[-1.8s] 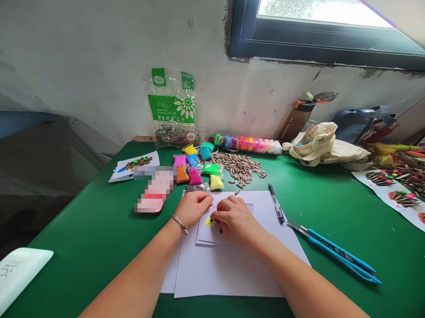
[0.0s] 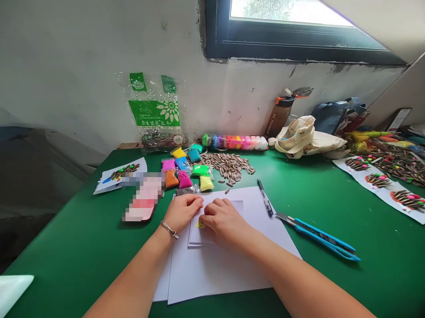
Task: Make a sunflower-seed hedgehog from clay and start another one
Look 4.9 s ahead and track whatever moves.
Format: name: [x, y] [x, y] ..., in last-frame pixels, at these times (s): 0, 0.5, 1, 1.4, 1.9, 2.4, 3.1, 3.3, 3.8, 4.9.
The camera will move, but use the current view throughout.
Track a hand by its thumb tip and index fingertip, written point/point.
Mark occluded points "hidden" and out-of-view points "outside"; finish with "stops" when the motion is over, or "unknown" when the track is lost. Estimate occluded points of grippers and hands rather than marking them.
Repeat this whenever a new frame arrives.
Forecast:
paper card with pink clay hedgehog: [216, 223] [216, 223] [216, 223] [216, 223] [216, 223] [216, 223] [216, 223] [216, 223] [216, 223] [218, 215]
left hand: [205, 199]/[205, 204] [205, 199]/[204, 204] [204, 199]/[204, 205] [204, 200]/[204, 205] [204, 200]/[205, 205] [205, 199]/[205, 205] [205, 200]/[205, 204] [205, 200]/[205, 204] [204, 200]/[205, 205] [198, 193]/[200, 196]
right hand: [207, 224]/[203, 224] [207, 224]/[204, 224] [210, 221]/[204, 220] [212, 219]/[207, 222] [210, 222]/[206, 223] [212, 226]/[207, 227] [217, 218]/[211, 221] [239, 194]/[229, 195] [242, 198]/[238, 203] [242, 185]/[234, 181]

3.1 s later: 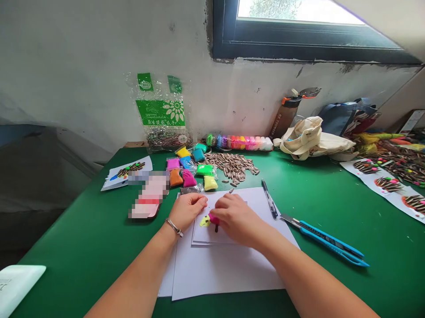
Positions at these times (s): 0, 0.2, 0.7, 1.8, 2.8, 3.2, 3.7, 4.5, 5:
paper card with pink clay hedgehog: [221, 223] [221, 223] [221, 223] [223, 214] [220, 216] stops
striped sunflower seed: hidden hidden hidden hidden hidden [233, 186] [237, 188] [214, 203] [213, 212]
left hand: [210, 199]/[209, 203] [210, 199]/[209, 203] [209, 199]/[209, 204] [203, 191]/[204, 194] [208, 201]/[212, 199] [206, 202]/[212, 198] [207, 203]/[212, 200] [204, 204]/[212, 205] [206, 205]/[213, 208]
right hand: [221, 218]/[215, 220] [244, 194]/[233, 195] [246, 198]/[242, 203] [246, 185]/[238, 181] [242, 184]/[238, 190] [236, 185]/[233, 189] [239, 181]/[237, 183] [220, 202]/[212, 207] [217, 210]/[215, 215]

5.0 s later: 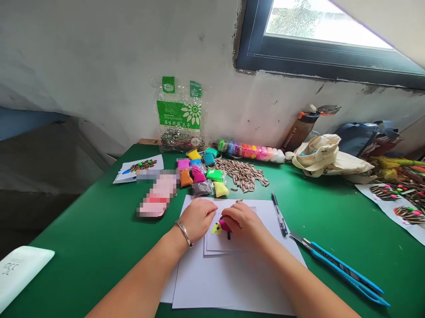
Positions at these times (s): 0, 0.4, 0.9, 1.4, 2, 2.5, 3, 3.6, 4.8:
striped sunflower seed: hidden hidden hidden hidden hidden hidden hidden [240, 201] [227, 215]
right hand: [226, 217]/[224, 223] [226, 216]/[224, 223] [225, 217]/[224, 224] [226, 216]/[226, 225] [226, 217]/[225, 226] [226, 218]/[227, 229] [229, 215]/[228, 222] [245, 199]/[241, 202] [234, 215]/[228, 220]

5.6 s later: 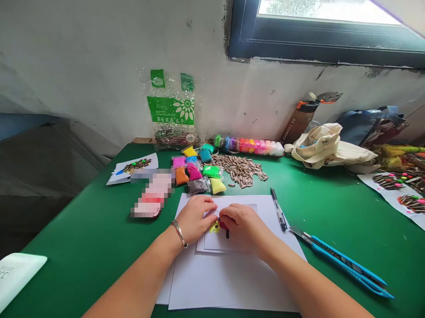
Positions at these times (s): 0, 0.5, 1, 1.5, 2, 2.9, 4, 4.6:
striped sunflower seed: [232, 185] [232, 185] [232, 185] [232, 185] [232, 185] [232, 185] [231, 183] [231, 209]
right hand: [225, 217]/[225, 228] [225, 217]/[225, 228] [226, 218]/[226, 228] [228, 216]/[227, 223] [227, 218]/[229, 228] [229, 217]/[231, 228] [235, 189]/[232, 191] [239, 208]/[232, 209]

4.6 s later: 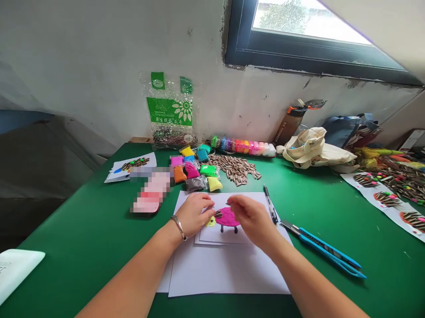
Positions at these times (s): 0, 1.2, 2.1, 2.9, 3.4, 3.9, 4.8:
striped sunflower seed: [228, 202] [218, 217] [220, 217] stops
right hand: [235, 202]/[228, 203] [224, 218]/[221, 221] [224, 216]/[225, 219] [227, 216]/[228, 222] [230, 213]/[229, 221] [241, 185]/[239, 191] [247, 185]/[247, 189]

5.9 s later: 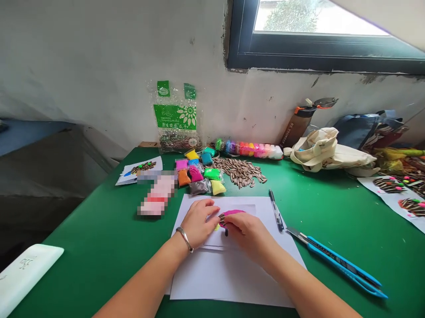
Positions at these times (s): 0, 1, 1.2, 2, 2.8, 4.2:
right hand: [228, 222]/[221, 229] [229, 223]/[221, 228] [230, 224]/[221, 228] [229, 224]/[224, 225] [231, 222]/[230, 229] [230, 221]/[231, 228]

